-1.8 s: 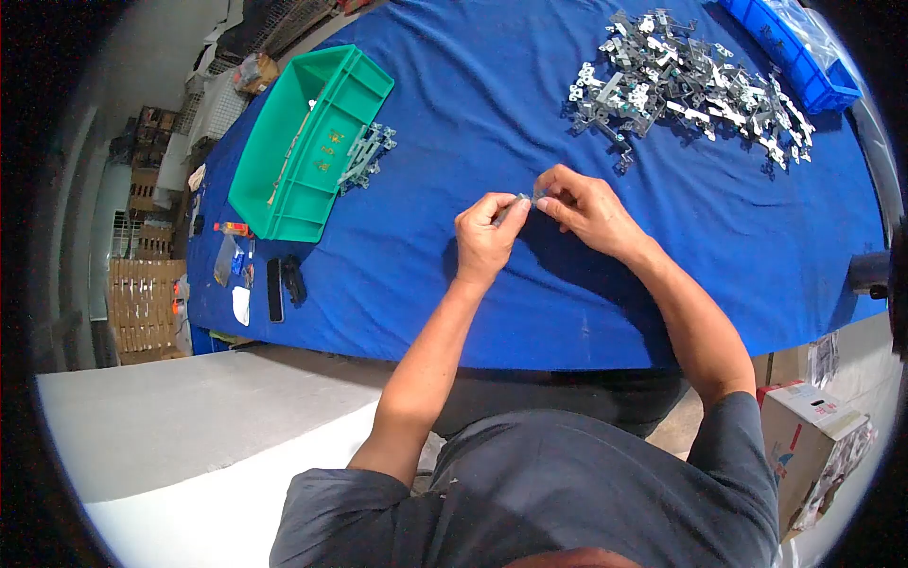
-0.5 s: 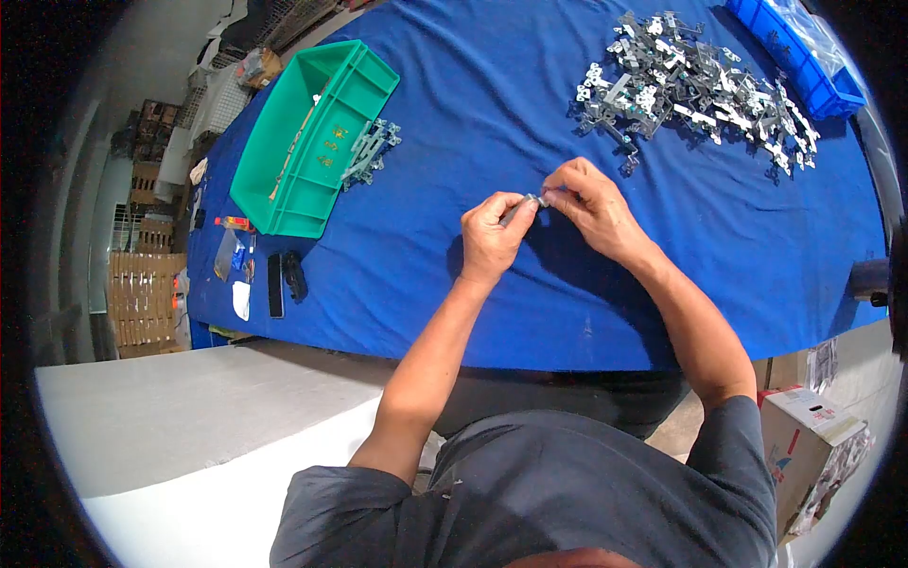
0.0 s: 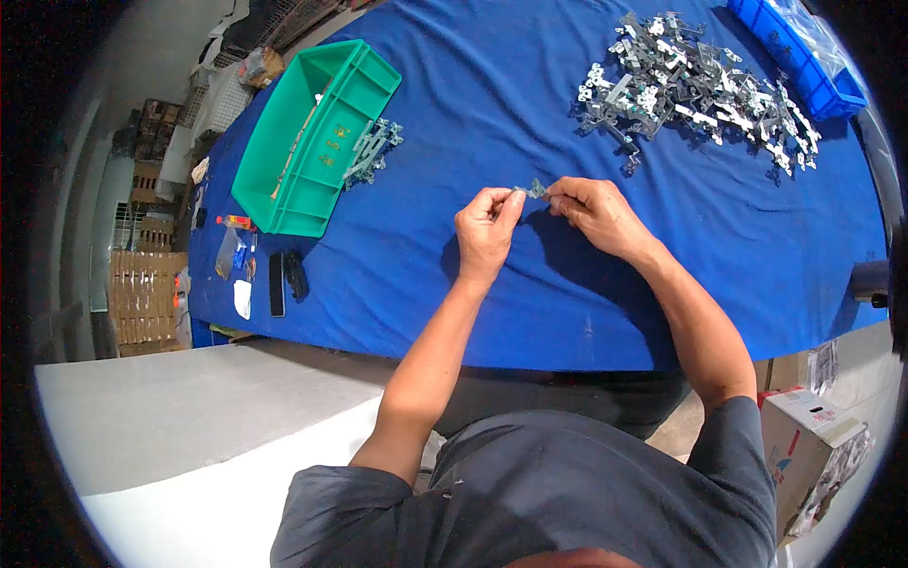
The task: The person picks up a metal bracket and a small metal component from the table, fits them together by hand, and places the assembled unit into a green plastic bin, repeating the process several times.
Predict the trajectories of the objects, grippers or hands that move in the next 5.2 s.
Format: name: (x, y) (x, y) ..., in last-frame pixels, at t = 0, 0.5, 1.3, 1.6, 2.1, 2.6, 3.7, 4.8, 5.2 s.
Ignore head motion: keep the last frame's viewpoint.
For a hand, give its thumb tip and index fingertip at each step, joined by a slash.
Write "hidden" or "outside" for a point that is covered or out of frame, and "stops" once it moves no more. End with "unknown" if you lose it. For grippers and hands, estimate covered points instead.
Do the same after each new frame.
metal hinge bracket: (522, 192) (523, 202) (358, 144) hidden hidden hidden hidden hidden hidden
metal hinge bracket: (630, 156) (630, 156) (630, 156) (630, 156) (644, 132) (521, 154) (519, 199) (533, 196) (538, 206)
left hand: (519, 195)/(517, 200) (534, 200)/(529, 200) (352, 141)/(347, 137) (470, 110)/(465, 93) (632, 169)/(641, 154) (550, 103)/(544, 110) (524, 195)/(526, 179) (533, 211)/(530, 191) (536, 218)/(536, 197)
right hand: (555, 202)/(551, 199) (551, 202)/(552, 193) (555, 188)/(558, 185) (551, 202)/(555, 197) (549, 223)/(552, 218) (550, 219)/(552, 213) (554, 194)/(554, 193) (554, 190)/(546, 197) (555, 176)/(552, 185)

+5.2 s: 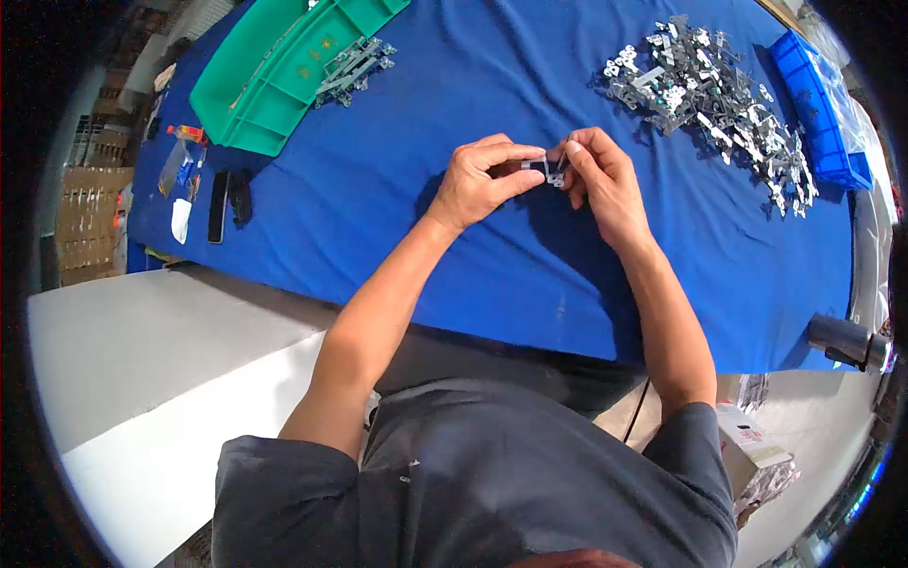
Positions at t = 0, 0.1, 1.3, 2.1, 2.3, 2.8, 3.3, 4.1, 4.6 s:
metal hinge bracket: (539, 168) (539, 164) (524, 144) (523, 150) (528, 149) (539, 164) (519, 132) (540, 161) (518, 139)
left hand: (535, 180)/(539, 157) (535, 176)/(538, 156) (524, 157)/(524, 138) (526, 163)/(526, 143) (531, 167)/(533, 143) (536, 179)/(541, 157) (513, 140)/(516, 133) (542, 178)/(540, 154) (521, 154)/(516, 135)
right hand: (569, 141)/(561, 149) (576, 143)/(568, 151) (557, 165)/(550, 169) (557, 166)/(551, 169) (559, 164)/(552, 155) (560, 162)/(555, 169) (562, 156)/(554, 162) (568, 149)/(558, 152) (560, 162)/(553, 169)

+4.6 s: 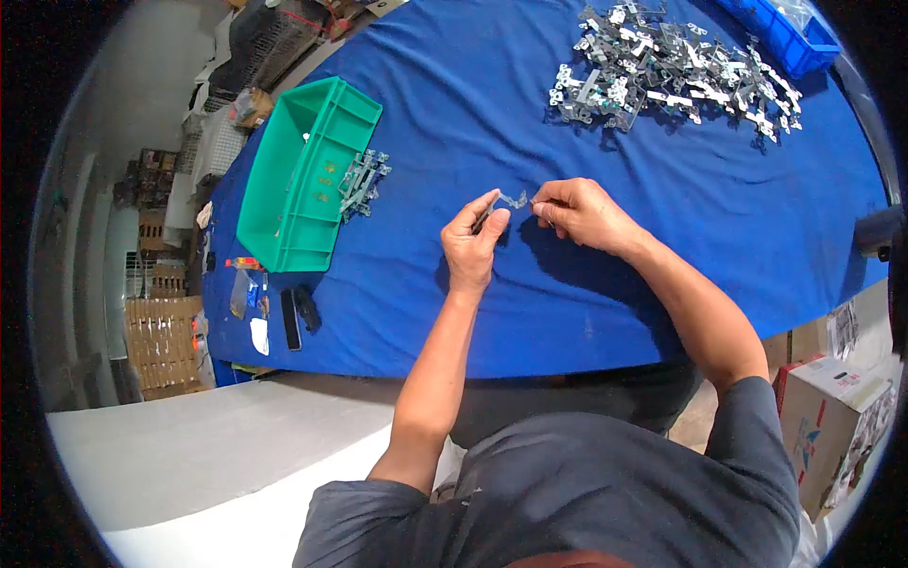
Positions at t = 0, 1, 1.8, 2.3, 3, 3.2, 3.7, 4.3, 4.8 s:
metal hinge bracket: (499, 199) (508, 202) (513, 205) (523, 214) (510, 204) (515, 210) (508, 204) (517, 211) (506, 203)
thin metal pin: (532, 203) (537, 197) hidden hidden (537, 206) (541, 205) (554, 204) (540, 202) (537, 198)
left hand: (504, 212)/(497, 196) (515, 218)/(505, 198) (519, 219)/(512, 200) (528, 227)/(522, 206) (517, 218)/(511, 201) (521, 223)/(516, 203) (516, 216)/(508, 198) (525, 224)/(519, 203) (516, 217)/(507, 198)

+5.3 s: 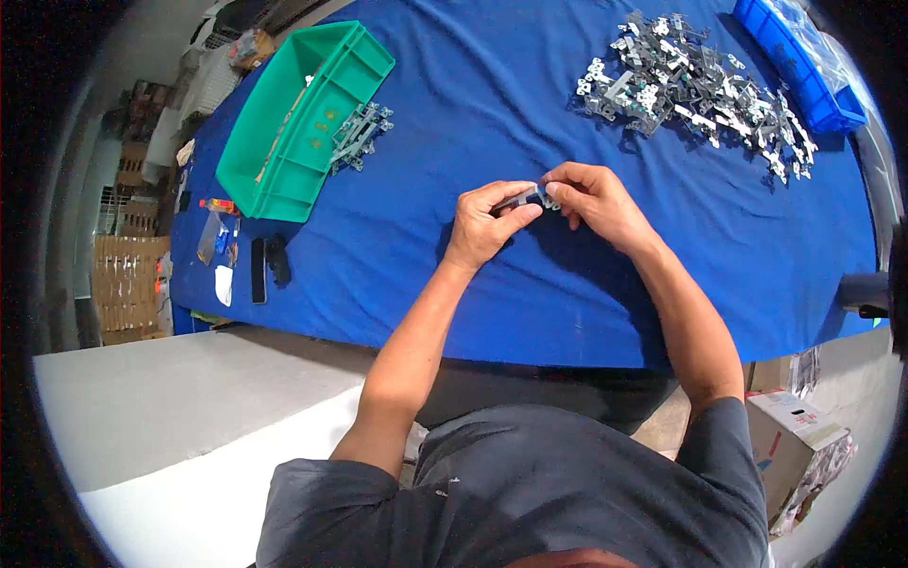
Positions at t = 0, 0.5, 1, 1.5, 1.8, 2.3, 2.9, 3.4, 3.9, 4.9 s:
metal hinge bracket: (531, 196) (519, 184) (530, 195) (520, 184) (527, 192) (517, 182) (521, 188) (531, 197) (517, 183) (518, 183)
left hand: (537, 211)/(532, 189) (526, 201)/(521, 179) (537, 209)/(531, 187) (528, 202)/(521, 179) (535, 207)/(530, 185) (523, 199)/(518, 178) (529, 202)/(524, 182) (539, 212)/(534, 191) (524, 199)/(520, 179) (525, 199)/(521, 178)

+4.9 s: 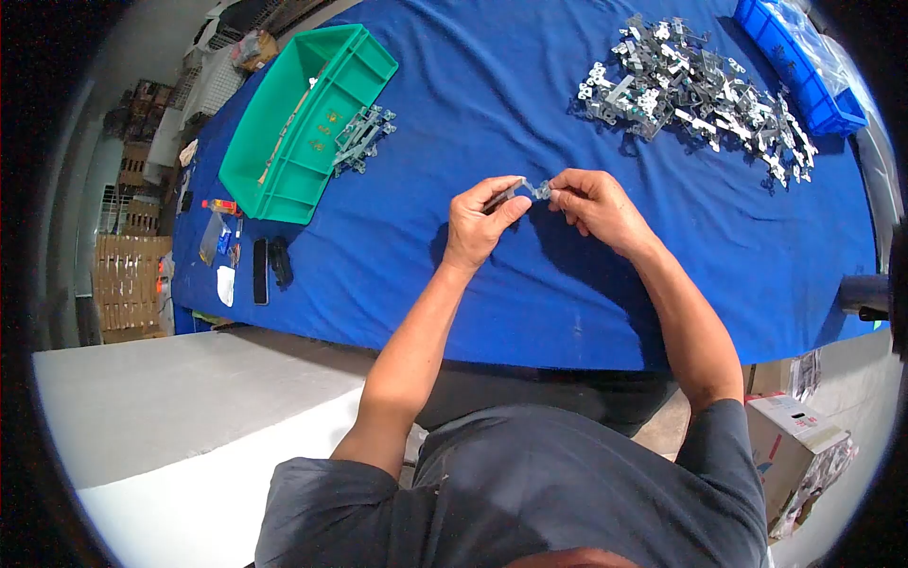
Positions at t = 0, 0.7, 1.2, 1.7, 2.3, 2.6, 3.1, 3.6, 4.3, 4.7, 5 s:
metal hinge bracket: (519, 186) (532, 198) (522, 188) (533, 200) (529, 194) (535, 199) (524, 190) (524, 191) (530, 195) (519, 184) (516, 181)
thin metal pin: (550, 192) (563, 183) (561, 185) (560, 187) (561, 183) (562, 181) (565, 183) (568, 184) (558, 186) (552, 187) (548, 188)
left hand: (527, 202)/(522, 182) (537, 212)/(532, 191) (527, 204)/(525, 184) (538, 214)/(533, 193) (534, 211)/(531, 191) (540, 215)/(536, 193) (530, 207)/(527, 184) (532, 206)/(525, 185) (539, 212)/(534, 189) (528, 199)/(520, 181) (523, 197)/(518, 179)
right hand: (554, 195)/(547, 198) (563, 165)/(558, 175) (552, 193)/(549, 199) (560, 173)/(554, 177) (556, 184)/(545, 186) (562, 169)/(557, 176) (552, 194)/(547, 200) (562, 174)/(556, 181) (554, 186)/(547, 193) (554, 185)/(553, 198) (551, 193)/(550, 202)

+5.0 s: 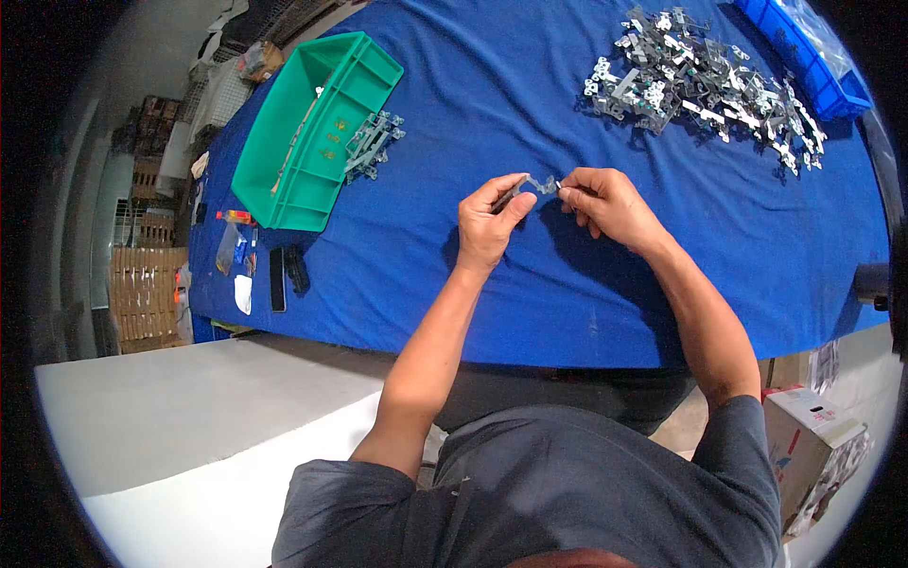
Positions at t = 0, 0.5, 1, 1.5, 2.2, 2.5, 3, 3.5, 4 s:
metal hinge bracket: (526, 182) (542, 197) (524, 179) stops
left hand: (534, 197)/(528, 179) (552, 213)/(544, 191) (535, 194)/(525, 178) stops
right hand: (562, 192)/(561, 201) (563, 183)/(558, 189) (560, 195)/(557, 201) (560, 188)/(560, 189) (560, 194)/(558, 197) (561, 186)/(560, 185) (562, 190)/(560, 194) (560, 188)/(560, 188) (567, 179)/(566, 179)

